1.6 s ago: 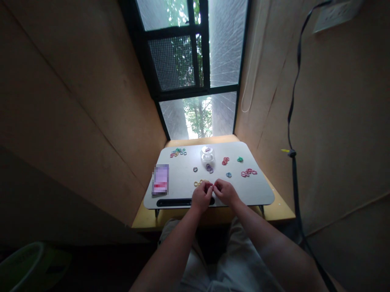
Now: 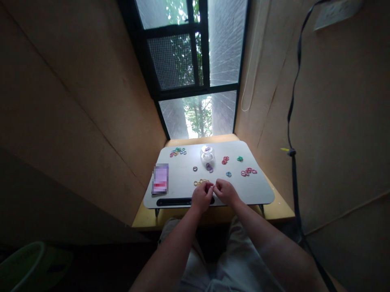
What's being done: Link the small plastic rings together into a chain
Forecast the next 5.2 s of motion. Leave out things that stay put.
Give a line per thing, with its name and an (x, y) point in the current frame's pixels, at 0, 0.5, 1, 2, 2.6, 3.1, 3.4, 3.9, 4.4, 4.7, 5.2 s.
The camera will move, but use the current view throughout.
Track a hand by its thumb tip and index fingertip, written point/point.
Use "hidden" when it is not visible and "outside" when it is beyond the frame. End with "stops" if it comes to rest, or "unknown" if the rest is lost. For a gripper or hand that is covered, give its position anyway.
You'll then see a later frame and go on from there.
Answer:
right hand: (215, 187)/(219, 191) (215, 186)/(217, 189) (215, 186)/(215, 188) (213, 185)/(216, 188) (214, 183)/(216, 186) (214, 186)/(212, 182) (214, 185)/(211, 185) (214, 187)/(211, 189) (213, 187)/(213, 189) (213, 186)/(215, 189) (215, 186)/(216, 188)

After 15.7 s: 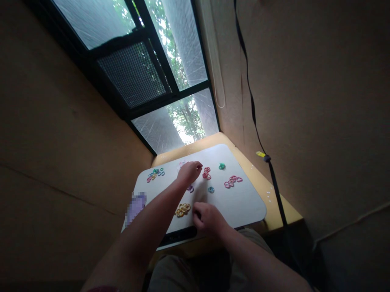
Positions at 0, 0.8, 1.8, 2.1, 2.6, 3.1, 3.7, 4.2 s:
blue plastic ring: (163, 174) (163, 174) (163, 174) (163, 174) (163, 174) hidden hidden (196, 205)
left hand: (200, 168)/(202, 168) (184, 189)/(188, 188) unknown

